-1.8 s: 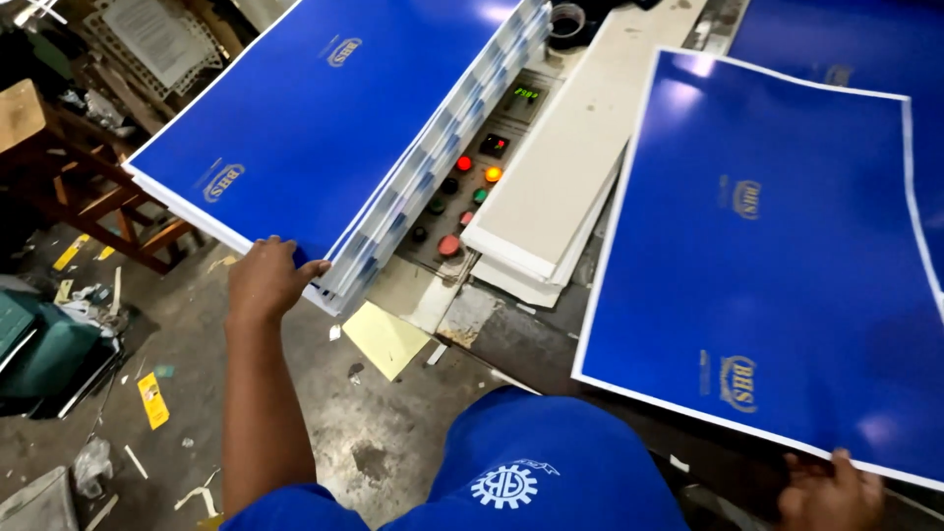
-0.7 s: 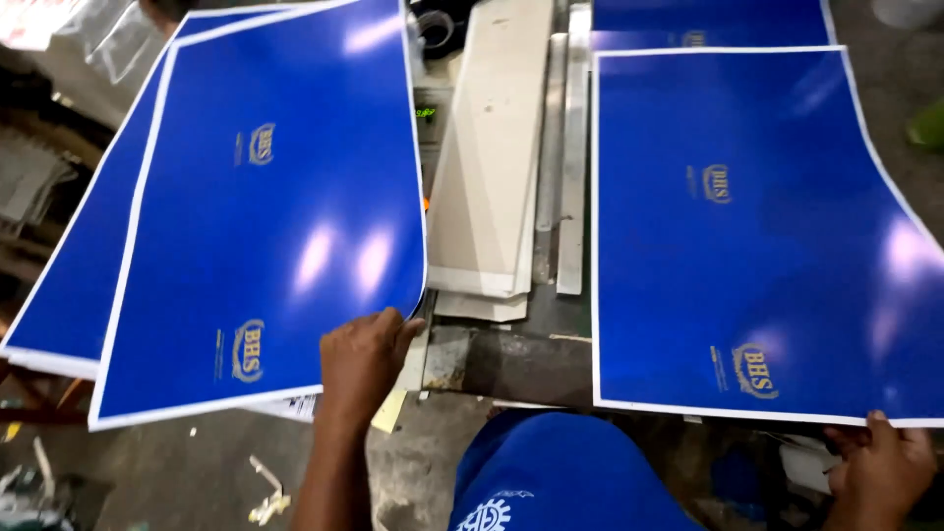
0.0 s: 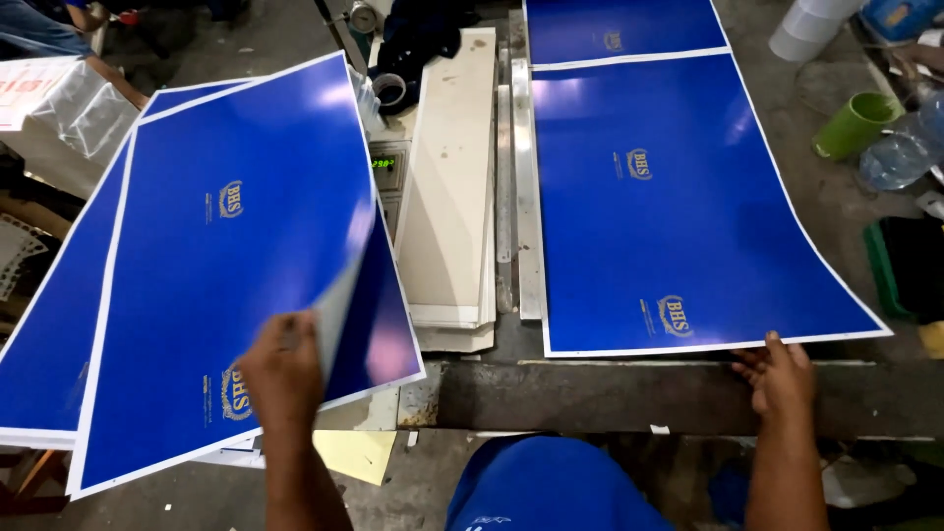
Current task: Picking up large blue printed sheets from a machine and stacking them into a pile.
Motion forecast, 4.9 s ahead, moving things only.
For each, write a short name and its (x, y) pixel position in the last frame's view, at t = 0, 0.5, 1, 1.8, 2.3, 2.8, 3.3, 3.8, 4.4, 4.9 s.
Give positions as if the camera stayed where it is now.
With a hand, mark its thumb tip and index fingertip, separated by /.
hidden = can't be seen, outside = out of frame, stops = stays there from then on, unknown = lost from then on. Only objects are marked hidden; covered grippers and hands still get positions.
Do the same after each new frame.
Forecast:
large blue printed sheet: (671, 199) outside outside outside outside outside outside outside hidden hidden
large blue printed sheet: (236, 258) (306, 272) (437, 244) (649, 244) (684, 272) (676, 258) (553, 12) stops
large blue printed sheet: (243, 288) (18, 344) (18, 344) (202, 267) (218, 262) (222, 271) (213, 270) (249, 253) (368, 266) (573, 246)
left hand: (306, 317)/(300, 323) (493, 318)/(487, 303) (510, 366)/(499, 329) (305, 378)/(297, 368) (314, 325)/(314, 325) (330, 332)/(327, 321) (333, 346)/(326, 335) (401, 354)/(395, 329) (442, 382)/(432, 351) (244, 407)/(190, 403)
right hand: (772, 337)/(770, 332) (584, 345)/(581, 316) (613, 332)/(610, 326) (811, 362)/(811, 353) (861, 427)/(869, 407) (820, 406)/(827, 393) (775, 335)/(780, 333) (643, 294)/(630, 276) (568, 337)/(563, 333) (731, 341)/(735, 332)

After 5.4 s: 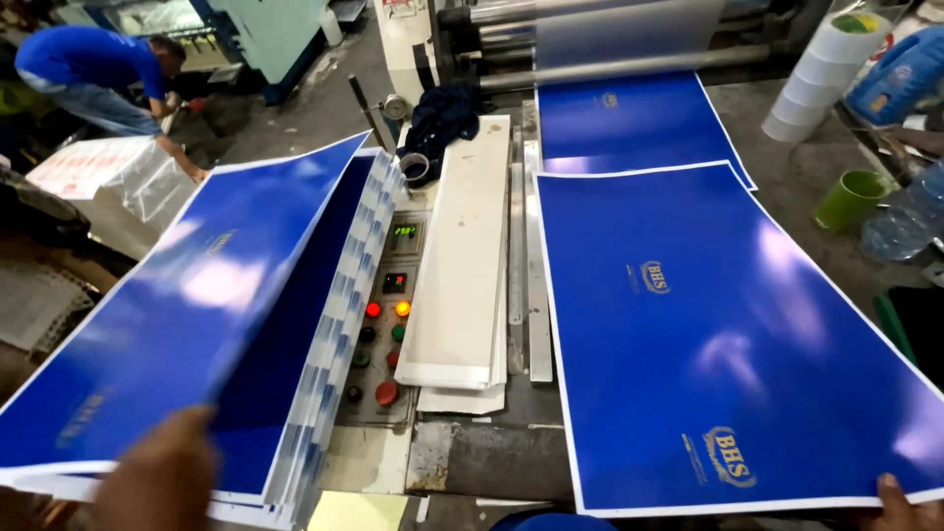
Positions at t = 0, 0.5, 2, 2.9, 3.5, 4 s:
large blue printed sheet: (693, 332) (699, 317) (630, 121) stops
large blue printed sheet: (177, 302) (326, 312) (414, 348) (675, 305) (714, 320) (685, 284)
large blue printed sheet: (288, 324) (288, 324) (288, 324) (198, 310) (210, 294) (215, 297)
left hand: (263, 430)/(268, 424) (411, 392)/(403, 401) (569, 444)/(561, 407) (255, 457)/(247, 465) (194, 491)/(178, 507) (191, 410)/(176, 426)
right hand: (877, 472)/(890, 453) (873, 481)/(887, 460) (575, 435)/(569, 422) (839, 423)/(840, 409) (884, 483)/(887, 476) (805, 421)/(814, 410)

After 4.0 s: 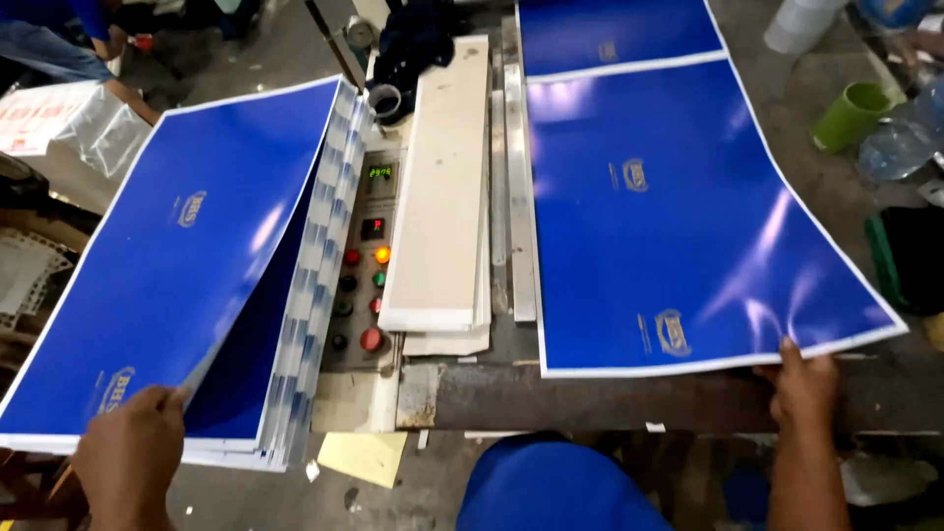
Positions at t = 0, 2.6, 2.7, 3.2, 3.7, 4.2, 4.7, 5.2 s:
large blue printed sheet: (671, 214) (572, 40) (572, 40) (572, 40) (572, 40) (572, 40) hidden hidden
large blue printed sheet: (170, 258) (703, 273) (707, 271) (660, 218) (609, 38) stops
large blue printed sheet: (251, 354) hidden (185, 273) (215, 289) (315, 305) (434, 277) (632, 242) (695, 259)
large blue printed sheet: hidden (4, 360) (4, 360) (4, 360) (4, 360) (4, 360) (146, 287) (239, 279)
right hand: (788, 343)/(797, 332) (884, 423)/(895, 413) (873, 428)/(873, 416) (781, 343)/(782, 332) (592, 372)/(591, 346) (619, 364)/(614, 359) (791, 346)/(797, 336) (855, 404)/(864, 390)

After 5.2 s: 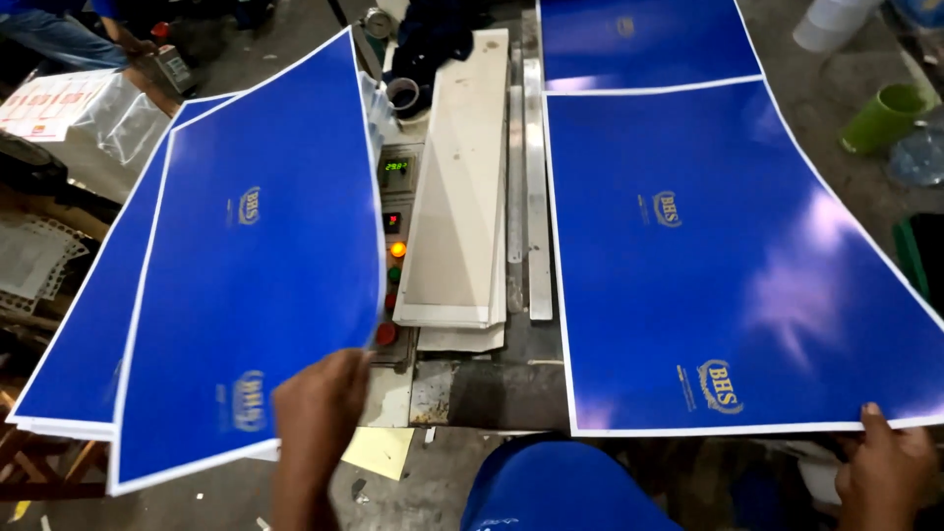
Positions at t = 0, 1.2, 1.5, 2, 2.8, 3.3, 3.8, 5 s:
large blue printed sheet: (708, 258) (699, 214) (680, 185) (600, 132) stops
large blue printed sheet: (251, 265) (300, 269) (287, 277) (341, 293) (600, 232) (699, 238) (710, 255) (632, 65)
large blue printed sheet: (96, 317) (96, 317) (96, 317) (96, 317) (96, 317) (137, 292) (290, 277) (410, 279)
left hand: (365, 357)/(358, 362) (421, 343)/(416, 347) (426, 339)/(421, 336) (542, 336)/(537, 325) (287, 393)/(246, 401) (163, 394)/(162, 425) (429, 347)/(418, 357) (589, 358)/(578, 335)
right hand: (867, 410)/(877, 396) (813, 345)/(824, 331) (786, 289)/(781, 286) (578, 380)/(572, 350) (774, 346)/(775, 332) (894, 381)/(882, 372) (892, 431)/(889, 429) (581, 383)/(578, 381)

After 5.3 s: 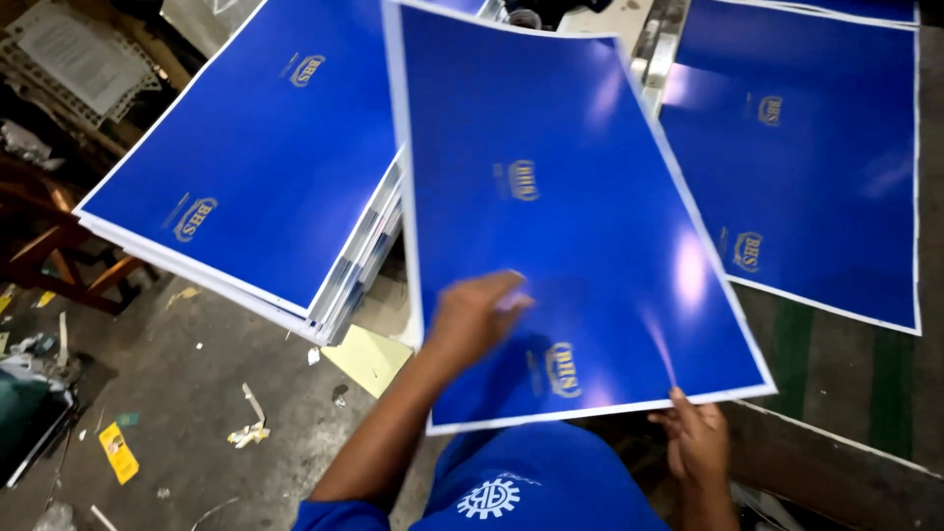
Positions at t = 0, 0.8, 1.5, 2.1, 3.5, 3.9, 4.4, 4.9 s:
large blue printed sheet: (553, 236) (752, 282) (786, 305) (790, 269) (839, 64) stops
large blue printed sheet: (265, 140) (283, 124) (515, 139) (530, 132) (646, 229) (730, 267) (799, 297) (798, 301)
large blue printed sheet: hidden (300, 131) (300, 131) (300, 131) (300, 131) (300, 131) (329, 121) (444, 136)
left hand: (525, 304)/(522, 285) (234, 242)/(231, 263) (493, 287)/(482, 288) (491, 290)/(483, 287) (452, 266)/(450, 247) (338, 290)/(304, 270) (269, 259)/(271, 268) (357, 257)/(342, 276)
right hand: (677, 391)/(675, 389) (893, 486)/(894, 479) outside (860, 461)/(864, 458) (741, 400)/(749, 392) (851, 453)/(858, 441) (902, 521)/(915, 502) (885, 512)/(893, 506)

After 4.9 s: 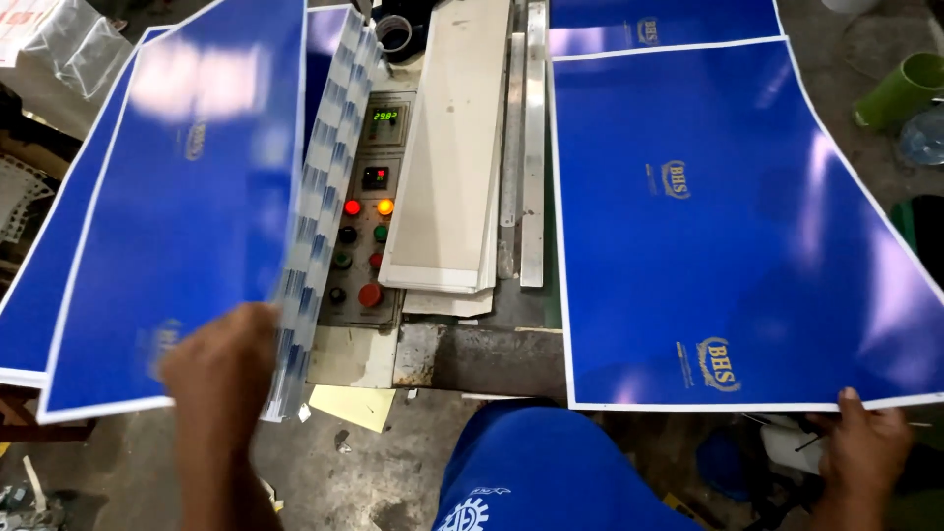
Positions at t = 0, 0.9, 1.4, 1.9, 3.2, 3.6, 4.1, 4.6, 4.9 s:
large blue printed sheet: (708, 229) (710, 118) (710, 118) (710, 118) (710, 118) (710, 118) hidden hidden hidden
large blue printed sheet: (184, 214) (310, 265) (454, 239) (663, 236) (705, 292) (686, 228) (611, 160) stops
left hand: (267, 311)/(258, 334) (509, 292)/(506, 277) (532, 448)/(558, 434) (441, 433)/(436, 432) (508, 450)/(505, 450) (511, 445)/(496, 446) (497, 430)/(497, 435) (481, 442)/(479, 443) (300, 370)/(268, 359)
right hand: (846, 394)/(852, 387) (598, 349)/(592, 319) (632, 307)/(630, 307) (780, 361)/(783, 358) (809, 424)/(824, 412) (786, 330)/(792, 326) (783, 340)/(804, 330) (739, 325)/(757, 306) (718, 316)/(730, 294)

